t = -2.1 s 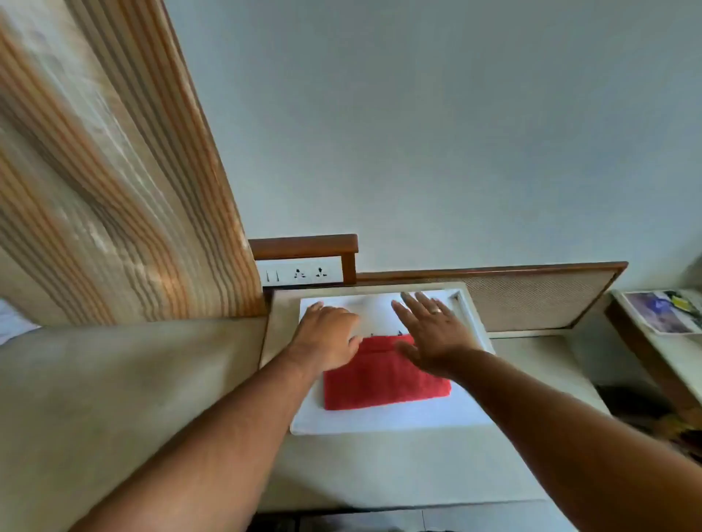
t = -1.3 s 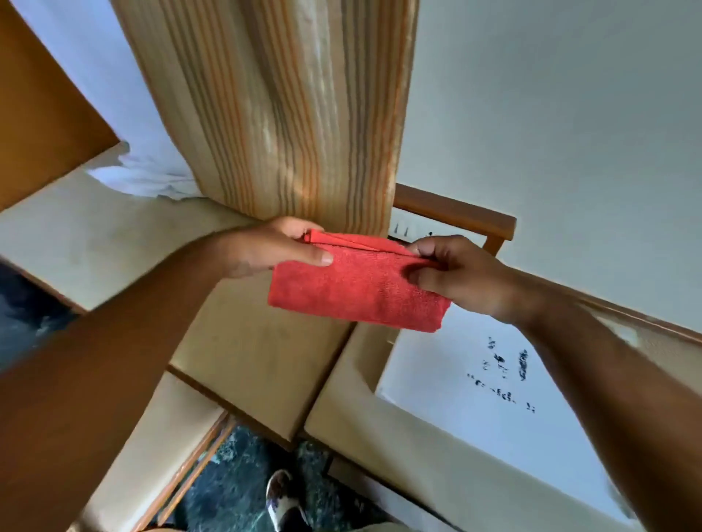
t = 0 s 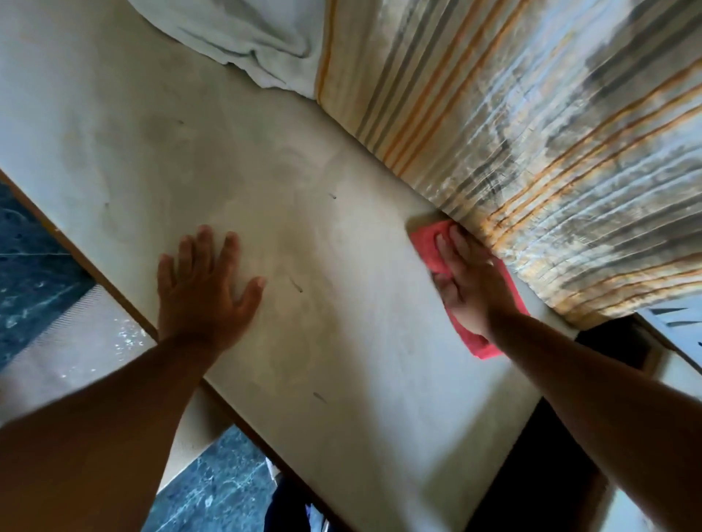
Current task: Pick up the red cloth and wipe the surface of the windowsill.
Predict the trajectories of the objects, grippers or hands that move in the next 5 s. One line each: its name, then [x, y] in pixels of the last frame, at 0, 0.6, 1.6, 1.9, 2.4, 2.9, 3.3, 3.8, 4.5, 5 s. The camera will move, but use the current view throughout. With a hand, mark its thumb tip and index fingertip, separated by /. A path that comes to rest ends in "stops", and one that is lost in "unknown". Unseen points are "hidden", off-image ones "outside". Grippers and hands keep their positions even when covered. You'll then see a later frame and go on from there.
red cloth: [468, 290] [459, 332] [488, 312] [477, 317] [431, 390] [381, 415] [372, 430] [384, 346] [309, 356] [228, 342]
left hand: [257, 281]/[230, 239] [256, 281]/[228, 240] [257, 279]/[225, 239] [255, 280]/[225, 238] [258, 280]/[228, 238] [257, 280]/[227, 237] [256, 280]/[227, 237] [255, 279]/[227, 235] [180, 201]/[158, 153] [180, 204]/[158, 157]
right hand: [440, 274]/[443, 234] [428, 319]/[423, 291] [457, 281]/[462, 259] [442, 282]/[446, 263] [398, 380]/[385, 348] [346, 435]/[318, 400] [332, 453]/[307, 420] [351, 339]/[334, 312] [270, 346]/[271, 303] [182, 346]/[179, 301]

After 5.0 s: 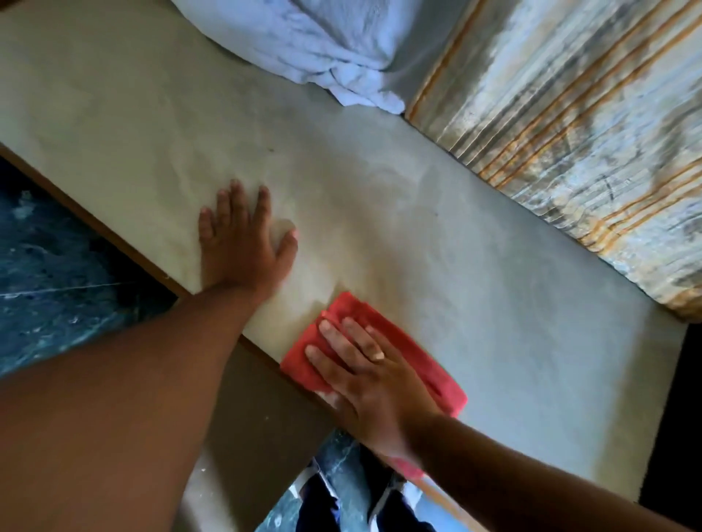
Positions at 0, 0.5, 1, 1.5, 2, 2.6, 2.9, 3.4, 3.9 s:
red cloth: [375, 378] [415, 360] [471, 312] [487, 314] [488, 362] [457, 320] [463, 262] [467, 266] [445, 288]
right hand: [326, 387]/[313, 341] [379, 371]/[354, 334] [428, 290]/[407, 265] [433, 284]/[424, 256] [437, 354]/[422, 325] [411, 298]/[397, 274] [419, 226]/[418, 209] [429, 237]/[412, 216] [404, 279]/[387, 250]

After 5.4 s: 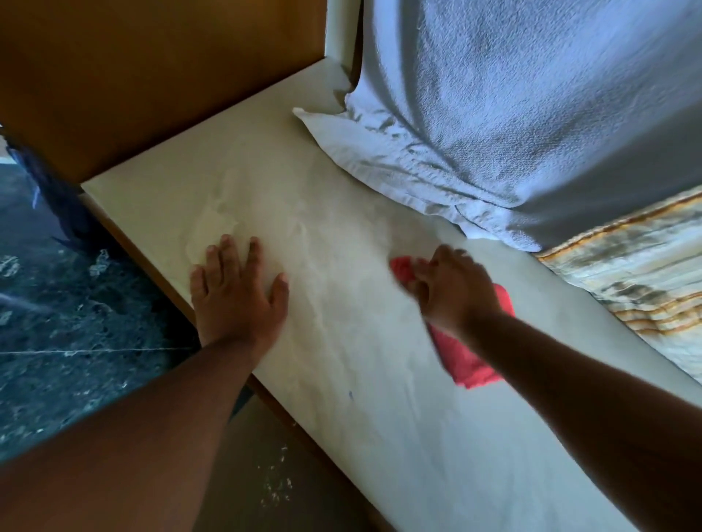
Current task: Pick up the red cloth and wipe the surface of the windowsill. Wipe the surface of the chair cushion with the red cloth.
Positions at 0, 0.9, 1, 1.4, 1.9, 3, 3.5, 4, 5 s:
red cloth: [461, 326] [404, 381] [397, 416] [427, 259] [456, 491] [303, 454] [302, 445] [296, 531] outside
left hand: [278, 278]/[249, 240] [279, 278]/[250, 239] [279, 278]/[252, 240] [271, 276]/[249, 239] [466, 470]/[437, 375] [197, 502]/[161, 483] [195, 510]/[166, 486] [193, 511]/[167, 485] [204, 528]/[170, 506]
right hand: [411, 279]/[413, 264] [336, 369]/[336, 332] [331, 447]/[318, 393] [366, 244]/[361, 222] [514, 506]/[499, 433] [317, 474]/[335, 444] [273, 443]/[274, 414] [290, 506]/[282, 484] outside

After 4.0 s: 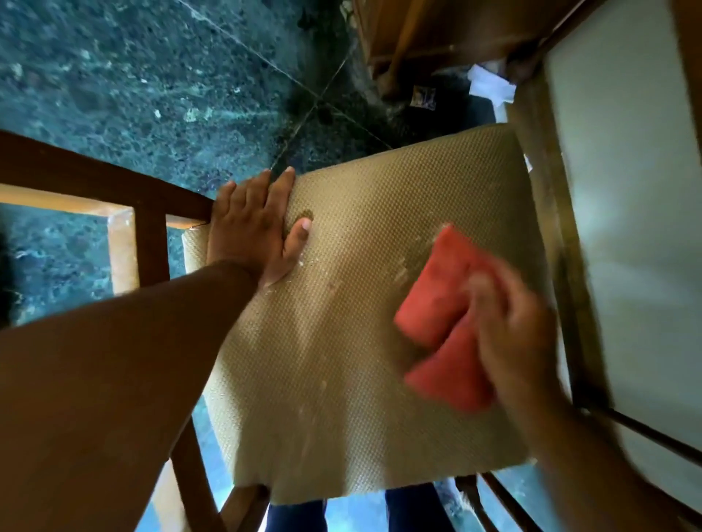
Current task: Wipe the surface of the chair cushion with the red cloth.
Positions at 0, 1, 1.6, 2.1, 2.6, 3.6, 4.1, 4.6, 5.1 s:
red cloth: [453, 320] [419, 372] [436, 391] [439, 365] [472, 284] [388, 355] [384, 341] [366, 251] [368, 322]
left hand: [301, 220]/[282, 172] [305, 246]/[278, 196] [305, 250]/[272, 196] [324, 285]/[299, 231] [319, 284]/[298, 233] [298, 271]/[279, 220] [296, 269]/[280, 221] [293, 362]/[235, 332] [292, 362]/[235, 329]
right hand: [467, 283]/[464, 252] [356, 367]/[356, 368] [387, 382]/[388, 361] [378, 351]/[377, 339] [408, 264]/[408, 259] [354, 319]/[361, 315] [369, 285]/[378, 279] [357, 205]/[369, 183] [314, 293]/[327, 290]

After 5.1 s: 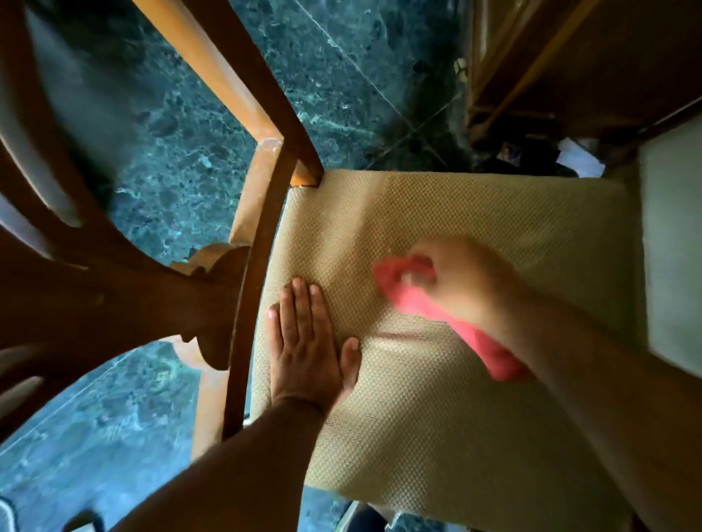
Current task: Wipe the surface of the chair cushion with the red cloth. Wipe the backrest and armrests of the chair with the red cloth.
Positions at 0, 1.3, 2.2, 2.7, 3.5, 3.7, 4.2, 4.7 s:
red cloth: [448, 313] [499, 233] [581, 276] [635, 281] [495, 446] [499, 453] [582, 417] hidden
left hand: [350, 336]/[307, 287] [375, 355]/[308, 288] [442, 288]/[441, 239] [444, 291]/[444, 236] [479, 412]/[431, 384] [483, 458]/[459, 428] [526, 267]/[495, 259] unknown
right hand: [402, 269]/[413, 272] [479, 172]/[482, 169] [533, 219]/[537, 218] [654, 213]/[662, 215] [559, 449]/[594, 408] [542, 460]/[556, 443] outside unknown

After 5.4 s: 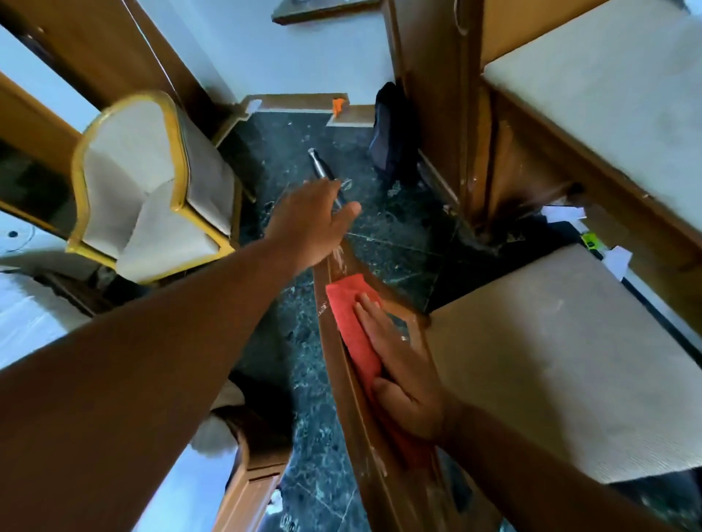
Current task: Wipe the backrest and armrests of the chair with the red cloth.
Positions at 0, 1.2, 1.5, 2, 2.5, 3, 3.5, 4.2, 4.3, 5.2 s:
red cloth: [371, 356] [348, 281] [368, 370] [360, 434] [350, 313] [373, 440] outside [351, 361] [348, 343] [344, 356]
left hand: [357, 201]/[342, 198] [326, 189]/[323, 180] [328, 187]/[322, 179] [333, 185]/[341, 208] [340, 190]/[332, 217] [341, 266]/[319, 238] [309, 287]/[284, 265] outside/[300, 490] outside/[304, 487] outside/[322, 505]
right hand: [365, 373]/[365, 299] [340, 249]/[342, 222] [349, 341]/[345, 294] [349, 430]/[352, 369] [339, 295]/[350, 264] [355, 399]/[361, 354] outside [303, 339]/[307, 289] [300, 324]/[302, 276] [301, 338]/[309, 289]

